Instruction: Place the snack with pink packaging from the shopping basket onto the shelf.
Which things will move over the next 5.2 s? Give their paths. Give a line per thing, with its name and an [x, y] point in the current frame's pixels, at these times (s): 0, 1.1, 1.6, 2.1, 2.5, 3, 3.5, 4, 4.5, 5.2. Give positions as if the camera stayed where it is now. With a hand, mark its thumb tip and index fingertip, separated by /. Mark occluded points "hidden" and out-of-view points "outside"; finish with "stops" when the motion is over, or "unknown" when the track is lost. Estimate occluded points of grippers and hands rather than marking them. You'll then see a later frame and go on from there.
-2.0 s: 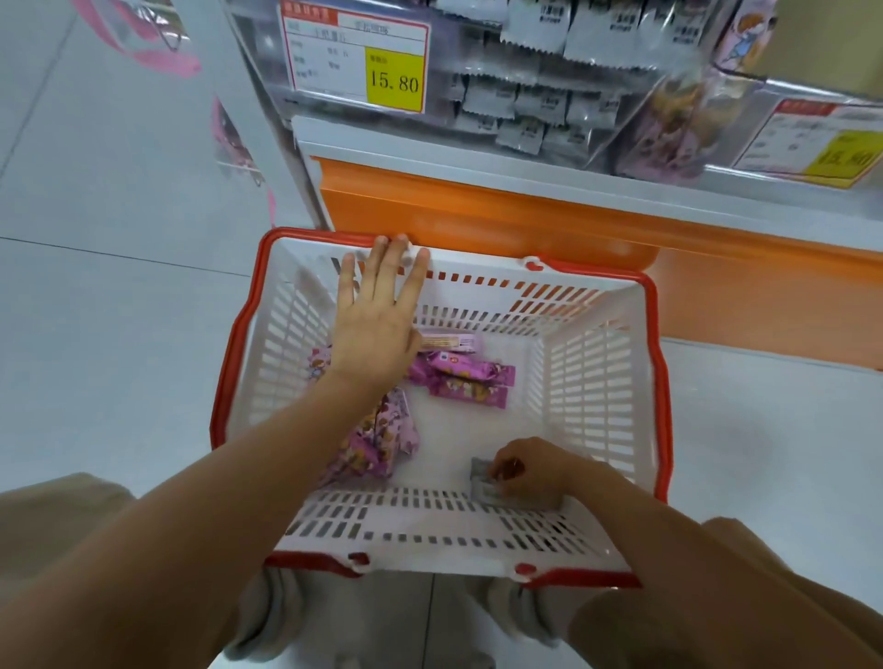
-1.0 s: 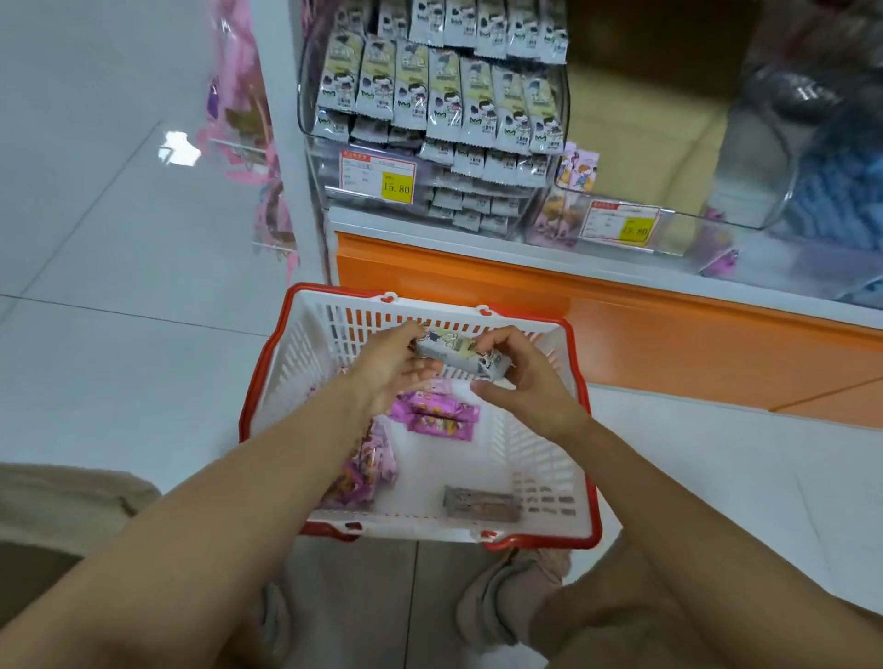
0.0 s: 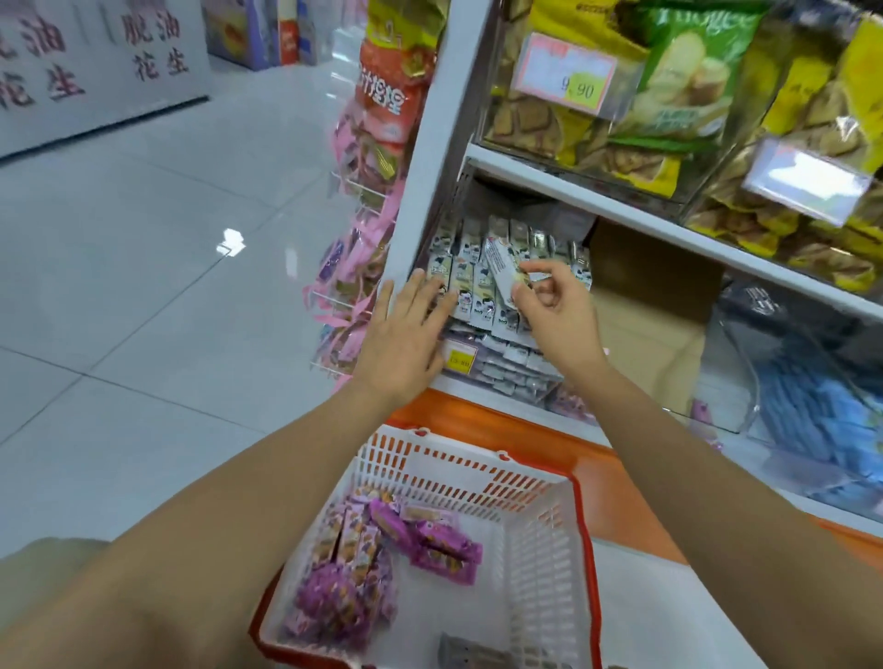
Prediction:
silver and green snack packet: [504, 269] [476, 230] [477, 238] stops
silver and green snack packet: [476, 651] [476, 651] [476, 651] [476, 651] [453, 646] [461, 612] [469, 493] [493, 477] [513, 434] [545, 286]
left hand: [445, 341]/[452, 285] [428, 351]/[448, 292] [439, 441]/[446, 418] [411, 478]/[430, 422] [409, 479]/[428, 423] [417, 473]/[431, 419] [446, 462]/[445, 488] [466, 469]/[478, 474] [495, 390]/[496, 406] [459, 321]/[454, 275]
right hand: [517, 283]/[519, 268] [476, 249]/[479, 238] [512, 451]/[507, 444] [469, 588]/[467, 581] [454, 653]/[462, 652] [467, 609]/[461, 595] [493, 515]/[494, 490] [514, 486]/[516, 456] [537, 459]/[540, 434] [562, 300]/[565, 289]

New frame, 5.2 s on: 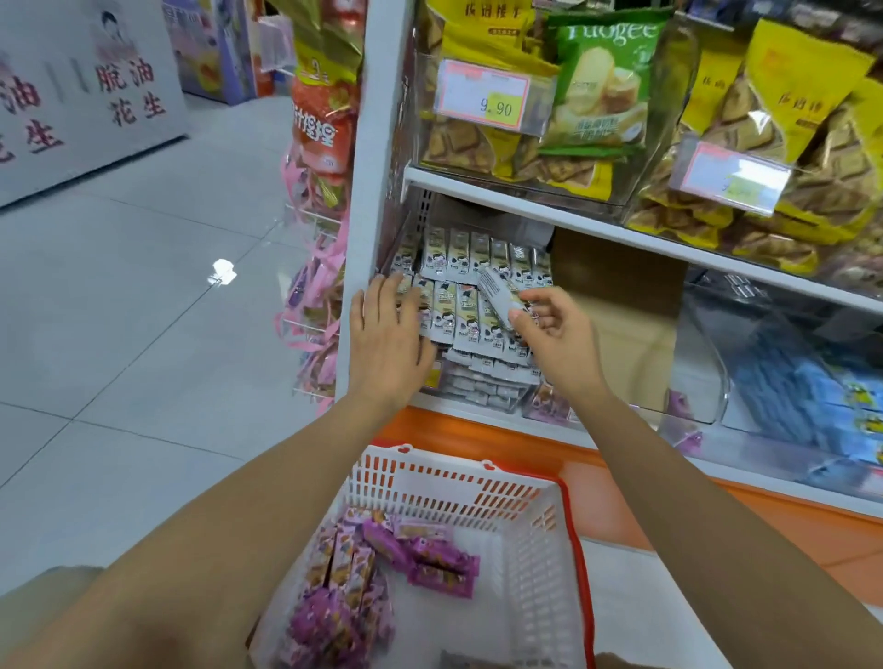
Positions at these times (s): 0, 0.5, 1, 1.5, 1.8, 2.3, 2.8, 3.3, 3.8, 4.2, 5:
silver and green snack packet: [499, 297] [421, 248] [409, 246] [412, 252] stops
silver and green snack packet: [472, 662] [472, 662] [472, 662] [472, 662] [472, 662] [472, 662] outside [454, 632] [475, 517] [485, 494] [549, 324]
left hand: [419, 338]/[412, 293] [382, 352]/[383, 295] [380, 359]/[381, 297] [400, 399]/[404, 371] [418, 471]/[424, 445] [404, 497]/[416, 442] [399, 498]/[412, 447] [401, 496]/[413, 445] [437, 486]/[435, 488] [463, 448]/[465, 472] [476, 362]/[482, 310]
right hand: [515, 309]/[519, 297] [411, 247]/[420, 240] [395, 247]/[407, 251] [442, 335]/[432, 330] [479, 476]/[472, 468] [464, 624]/[456, 616] outside/[450, 665] [450, 639]/[446, 621] [478, 533]/[490, 513] [498, 507]/[508, 482] [561, 321]/[563, 315]

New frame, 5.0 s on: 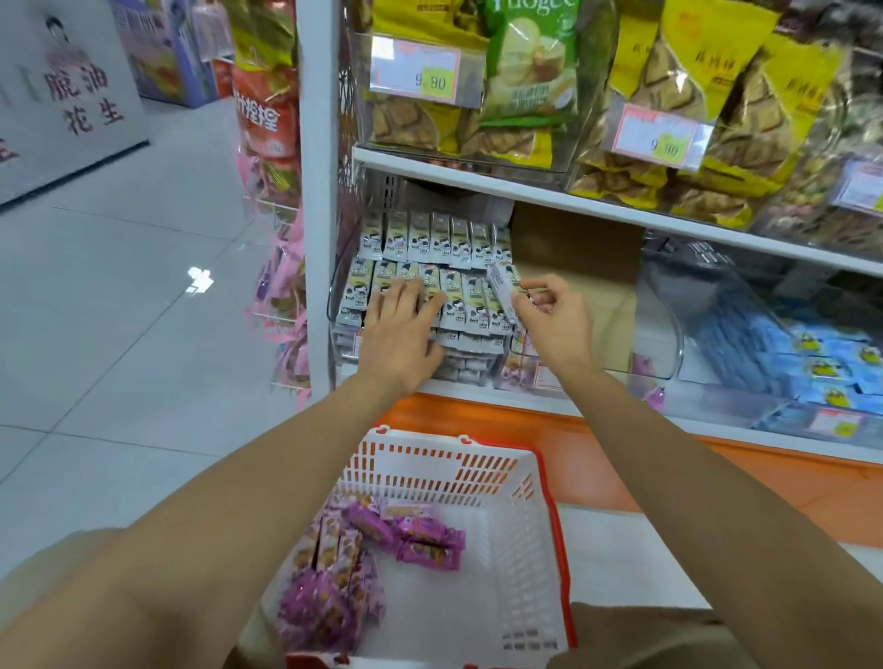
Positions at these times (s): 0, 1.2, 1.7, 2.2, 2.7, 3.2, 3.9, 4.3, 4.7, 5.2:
bright pink snack packet: [430, 531] [430, 531] [430, 531] [423, 526] [437, 488] [474, 465] [691, 371] [724, 337] [667, 369] [669, 372]
left hand: [439, 335]/[442, 285] [394, 444]/[398, 411] [366, 469]/[365, 416] [368, 469]/[366, 418] [405, 465]/[393, 430] [469, 441]/[456, 449] [669, 360]/[661, 347] [662, 393]/[687, 348] [639, 402]/[669, 354] [639, 400]/[673, 353]
right hand: [517, 289]/[519, 284] [456, 455]/[449, 441] [438, 541]/[435, 522] [433, 558]/[420, 535] [453, 506]/[457, 487] [490, 482]/[494, 469] [719, 394]/[717, 371] [746, 345]/[737, 330] [684, 369]/[675, 364] [686, 367]/[680, 367]

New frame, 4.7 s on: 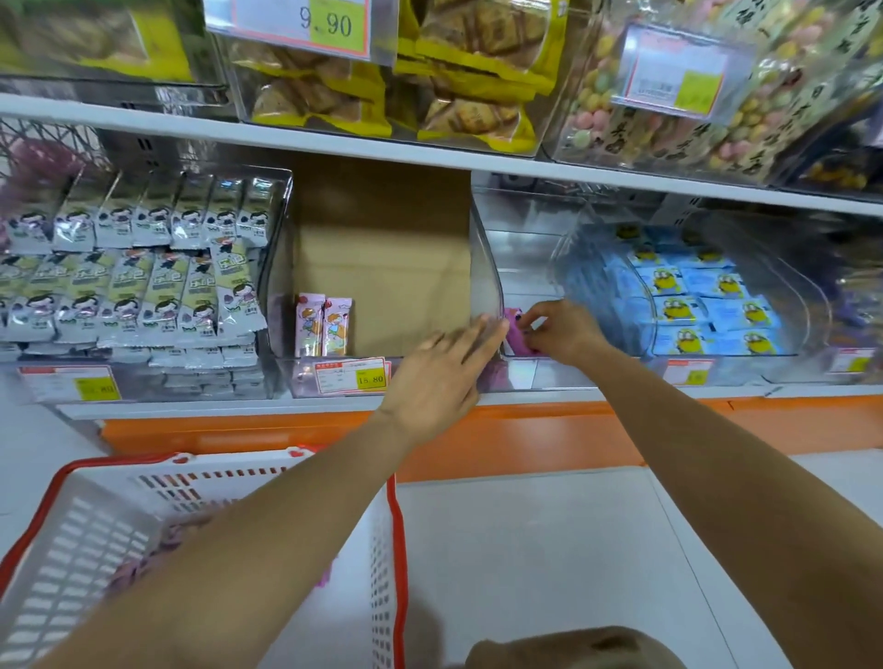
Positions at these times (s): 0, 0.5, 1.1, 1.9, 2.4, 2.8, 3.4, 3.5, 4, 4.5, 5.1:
bright pink snack packet: hidden hidden hidden [221, 557] [237, 553] [209, 567] [296, 504] [323, 495] [545, 359] [551, 323] [537, 335]
left hand: [465, 387]/[494, 324] [463, 386]/[496, 323] [288, 467]/[303, 408] [25, 632]/[19, 563] [19, 630]/[11, 562] [50, 612]/[25, 556] [246, 493]/[260, 506] [280, 481]/[294, 503] [461, 409]/[470, 350] [460, 399]/[482, 345] [454, 400]/[480, 347]
right hand: [527, 334]/[518, 329] [526, 332]/[521, 333] [374, 420]/[366, 417] [226, 589]/[230, 572] [223, 600]/[223, 589] [213, 581]/[196, 568] [294, 560]/[290, 536] [322, 552]/[323, 532] [568, 390]/[564, 372] [563, 318]/[560, 313] [544, 326]/[540, 328]

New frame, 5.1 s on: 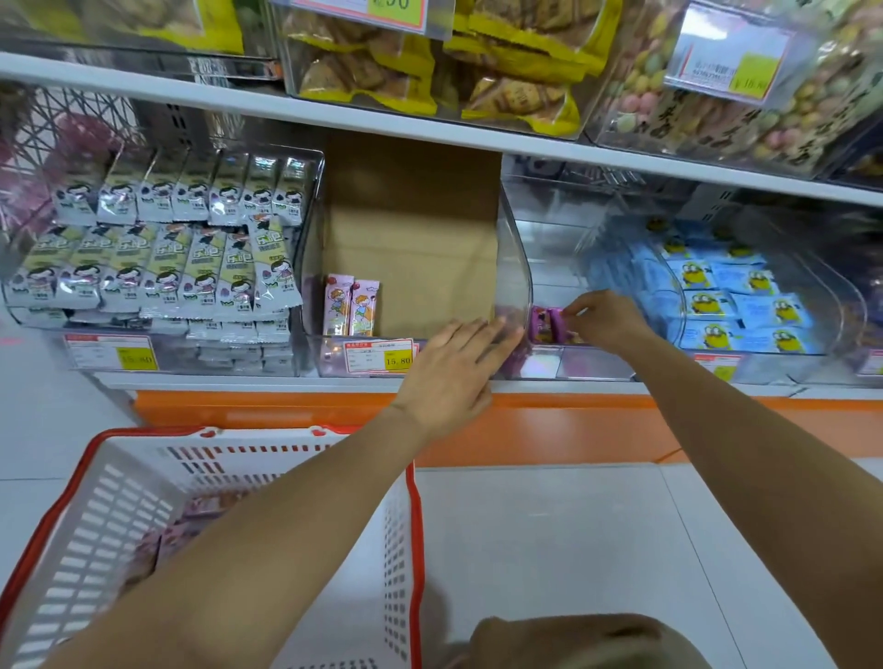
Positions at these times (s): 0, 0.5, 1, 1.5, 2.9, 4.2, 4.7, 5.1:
bright pink snack packet: [324, 522] [324, 522] [324, 522] [315, 529] [509, 413] [582, 327] stops
left hand: [478, 385]/[505, 334] [386, 423]/[405, 374] [194, 498]/[192, 437] [190, 491]/[175, 441] [391, 431]/[400, 387] [493, 373]/[520, 317] [473, 383]/[501, 331] [253, 453]/[268, 417]
right hand: [570, 316]/[565, 318] [482, 353]/[473, 352] [302, 499]/[297, 486] [316, 547]/[317, 524] [540, 456]/[520, 427] [597, 317]/[601, 332] [588, 311]/[572, 308] [351, 423]/[336, 424]

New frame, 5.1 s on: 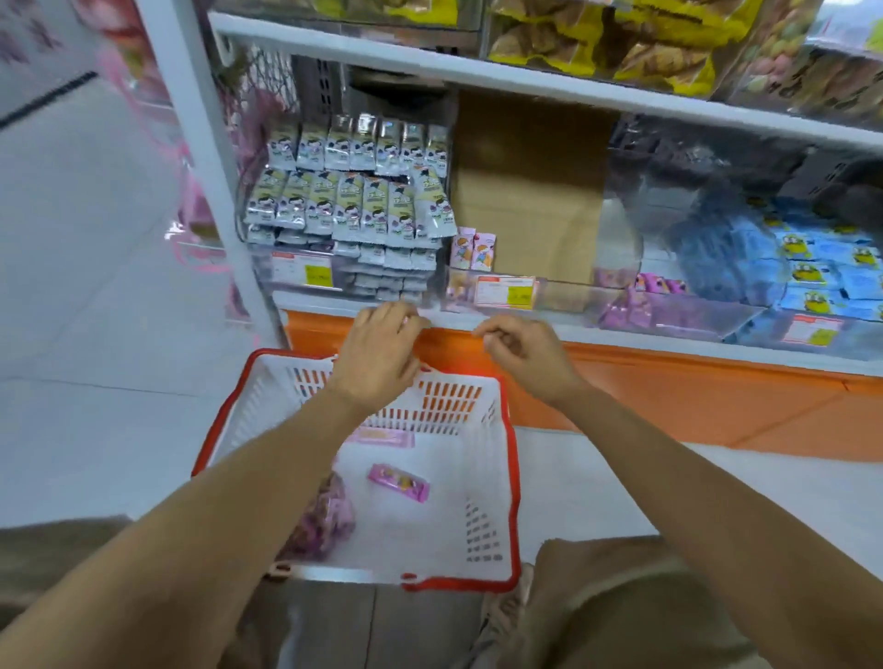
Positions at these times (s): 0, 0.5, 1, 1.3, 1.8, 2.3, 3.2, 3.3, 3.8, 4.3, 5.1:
bright pink snack packet: [399, 481] [399, 481] [400, 479] [408, 480] [446, 407] [686, 305] [712, 294] [709, 295] [706, 294] stops
left hand: [405, 357]/[416, 331] [269, 441]/[231, 397] [266, 439]/[229, 399] [271, 439]/[230, 398] [369, 414]/[353, 361] [593, 326]/[594, 282] [620, 300]/[644, 255] [619, 301]/[644, 256] [619, 300]/[647, 253] [625, 293]/[647, 256] [310, 394]/[309, 373]
right hand: [487, 340]/[473, 340] [389, 476]/[383, 463] [395, 508]/[397, 487] [402, 500]/[400, 488] [456, 417]/[440, 409] [716, 328]/[695, 306] [733, 282]/[716, 280] [727, 282]/[710, 281] [717, 290]/[717, 303] [721, 270]/[708, 271] [415, 395]/[404, 395]

